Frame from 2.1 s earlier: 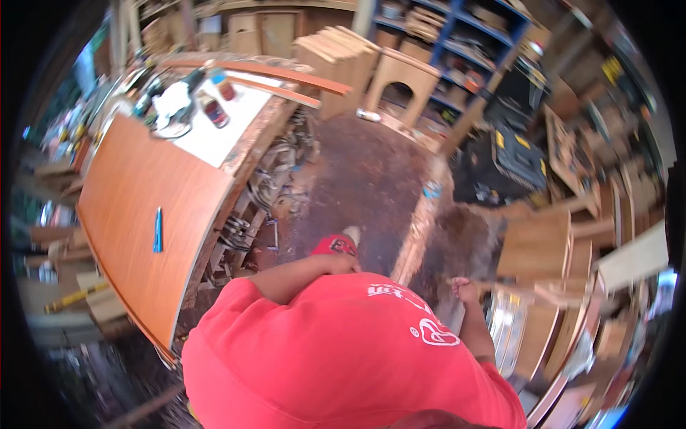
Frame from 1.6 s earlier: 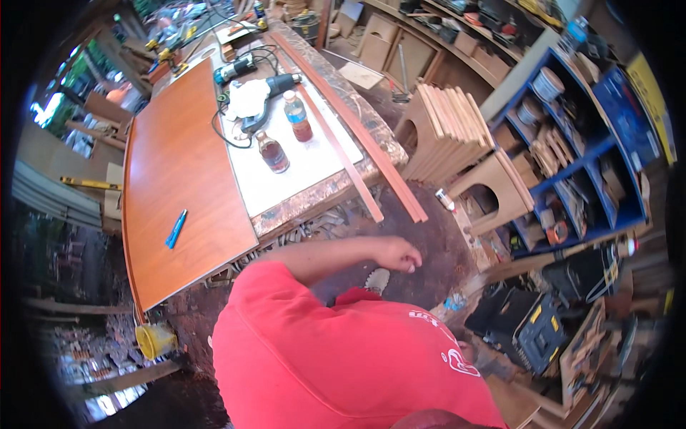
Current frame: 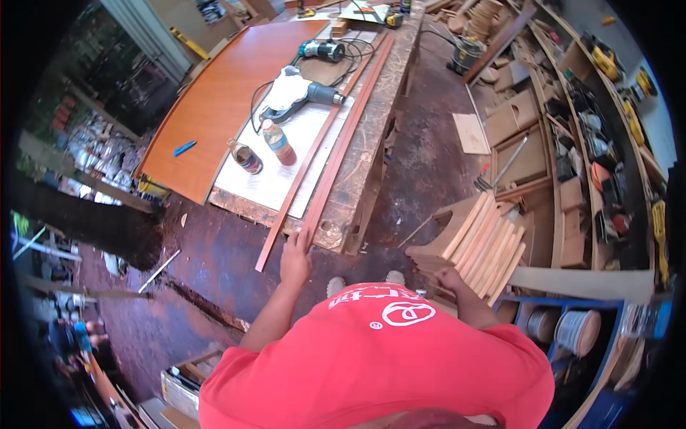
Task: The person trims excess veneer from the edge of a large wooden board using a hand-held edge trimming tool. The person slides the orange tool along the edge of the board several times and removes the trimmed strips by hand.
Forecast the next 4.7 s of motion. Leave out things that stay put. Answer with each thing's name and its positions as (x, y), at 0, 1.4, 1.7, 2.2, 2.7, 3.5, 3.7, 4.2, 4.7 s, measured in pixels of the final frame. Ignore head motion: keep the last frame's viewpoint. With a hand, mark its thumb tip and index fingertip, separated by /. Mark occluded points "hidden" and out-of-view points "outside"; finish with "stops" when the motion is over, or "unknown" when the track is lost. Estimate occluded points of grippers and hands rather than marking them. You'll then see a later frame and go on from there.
orange edge trimmer: hidden hidden hidden (396, 4) (396, 4) hidden hidden hidden outside
left hand: (306, 252)/(305, 226) (356, 197)/(347, 201) (398, 119)/(397, 123) (430, 70)/(429, 70) outside outside outside outside outside
right hand: (434, 270)/(437, 276) (453, 187)/(459, 190) (435, 133)/(436, 135) (486, 115)/(487, 119) (455, 52)/(454, 54) (387, 17)/(388, 19) (388, 13)/(388, 16) outside/(391, 2) outside

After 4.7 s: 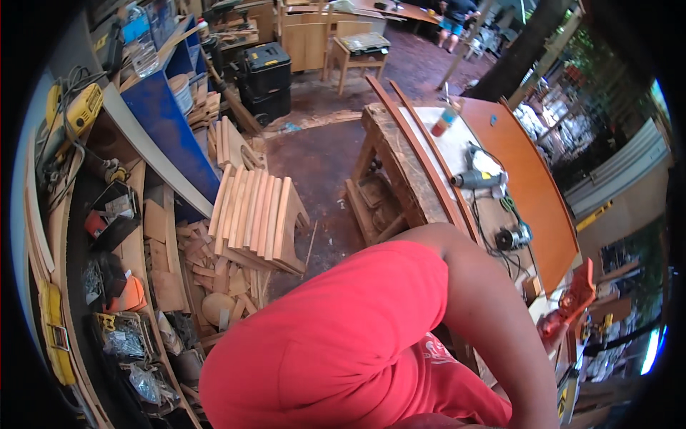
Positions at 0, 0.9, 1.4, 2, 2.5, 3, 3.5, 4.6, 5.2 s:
orange edge trimmer: (577, 292) (447, 127) (381, 75) (384, 49) (409, 50) (425, 50) (458, 52) (451, 61) (420, 23)
left hand: outside (504, 174)/(513, 189) (337, 78)/(336, 80) (304, 83)/(305, 85) (321, 72)/(321, 74) (353, 70)/(350, 71) (403, 56)/(402, 58) (403, 36)/(401, 38) (387, 26)/(386, 27)
right hand: (555, 318)/(549, 303) (454, 143)/(441, 142) (385, 79)/(377, 83) (387, 50)/(381, 53) (413, 50)/(408, 53) (421, 49)/(420, 51) (450, 47)/(453, 49) (449, 60)/(449, 61) (419, 23)/(419, 25)

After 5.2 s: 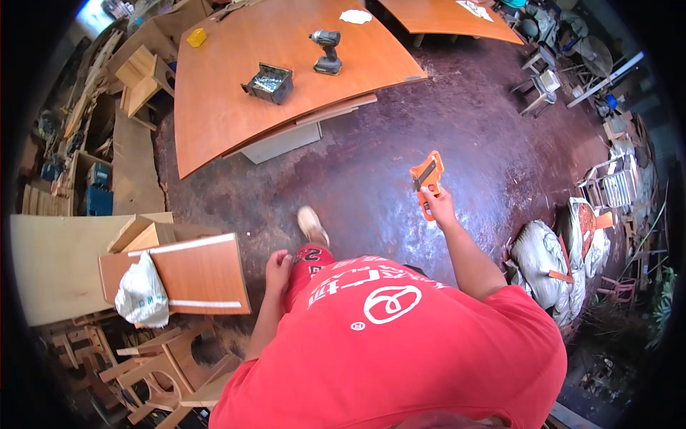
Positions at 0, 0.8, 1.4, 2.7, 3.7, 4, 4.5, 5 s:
orange edge trimmer: (428, 180) (411, 90) (406, 76) (429, 111) (437, 116) (439, 108) (438, 107) (435, 98)
dark box of screws: (269, 83) (270, 84) (271, 72) (269, 49) stops
grey cordless impact driver: (327, 51) (327, 51) (327, 51) (327, 51) (326, 35) (324, 23) stops
small flat metal blade: hidden hidden hidden (363, 52) (363, 52) (363, 52) (355, 46) (338, 40)
left hand: (287, 254)/(287, 251) (287, 117)/(268, 109) (282, 105)/(268, 99) (306, 100)/(310, 94) (335, 61)/(324, 52) (332, 44)/(318, 38) (363, 69)/(358, 56) (350, 74)/(353, 63)
right hand: (422, 185)/(422, 189) (405, 90)/(405, 92) (401, 76)/(402, 78) (423, 108)/(427, 110) (434, 112)/(436, 114) (436, 106)/(438, 108) (434, 103)/(435, 106) (432, 94)/(434, 99)

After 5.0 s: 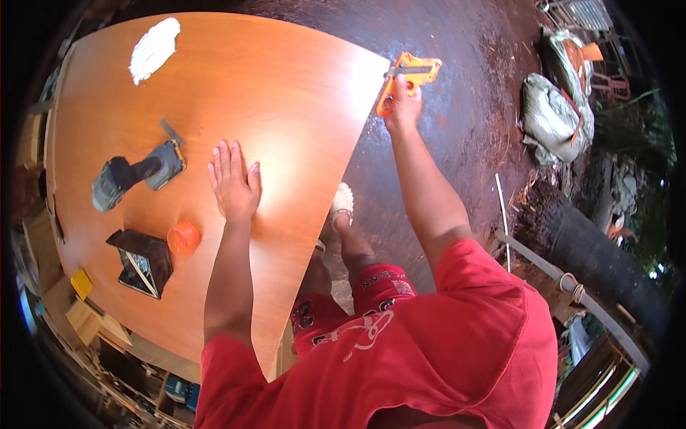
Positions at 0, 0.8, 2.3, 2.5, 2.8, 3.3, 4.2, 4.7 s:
orange edge trimmer: (407, 78) (399, 80) (402, 84) (400, 87) (400, 90) (396, 101) (386, 124) (375, 153)
curled veneer strip: hidden hidden hidden hidden hidden hidden (359, 133) (341, 165)
right hand: (398, 74)/(403, 78) (403, 65)/(419, 62) (396, 73)/(404, 70) (391, 77)/(399, 79) (389, 81)/(398, 91) (383, 93)/(393, 104) (370, 121)/(381, 126) (360, 152)/(370, 159)

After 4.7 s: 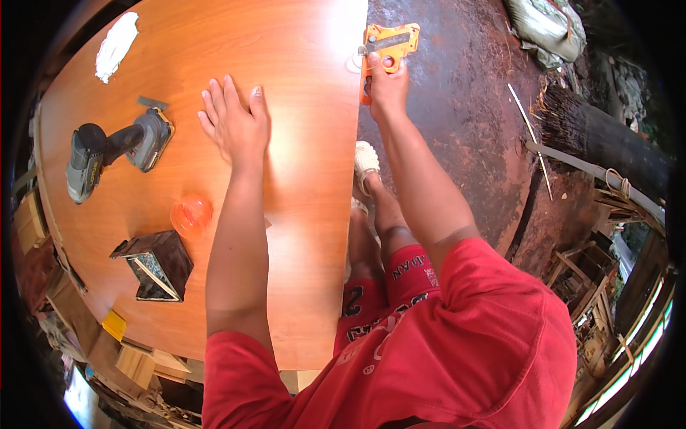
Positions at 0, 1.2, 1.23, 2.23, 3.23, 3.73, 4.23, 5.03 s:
orange edge trimmer: (387, 51) outside outside (384, 27) (386, 53) (385, 76) (382, 104) (377, 172)
curled veneer strip: (355, 61) (335, 94) stops
right hand: (370, 53)/(384, 60) outside outside (367, 26)/(381, 32) (368, 54)/(384, 61) (368, 77)/(382, 85) (364, 107)/(379, 112) (361, 178)/(372, 179)

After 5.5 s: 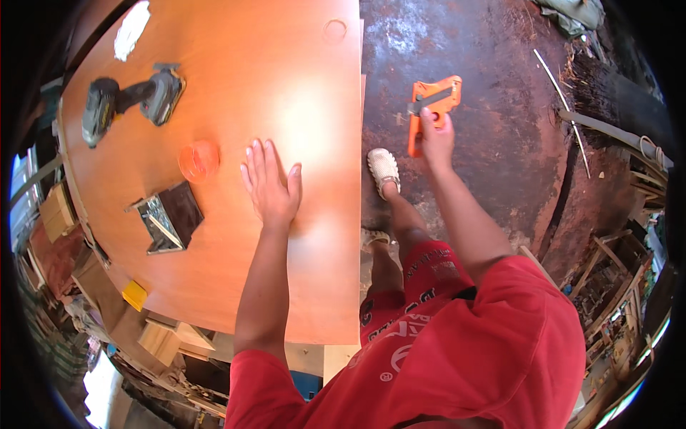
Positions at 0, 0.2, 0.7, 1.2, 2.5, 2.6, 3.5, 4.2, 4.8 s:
orange edge trimmer: (433, 105) (465, 108) (477, 136) (470, 132) (421, 62) (398, 47) (448, 134) (373, 219) (428, 193)
left hand: (294, 163)/(268, 139) (298, 107)/(265, 87) (424, 94)/(418, 65) (354, 76)/(333, 33) (314, 235)/(290, 211) (298, 238)/(272, 219) (293, 230)/(273, 211) (346, 237)/(332, 212) (331, 248)/(335, 239)
right hand: (424, 107)/(429, 113) (457, 114)/(465, 120) (470, 140)/(474, 146) (465, 138)/(470, 143) (410, 72)/(420, 72) (386, 54)/(397, 58) (444, 137)/(446, 141) (371, 231)/(376, 224) (417, 198)/(423, 197)

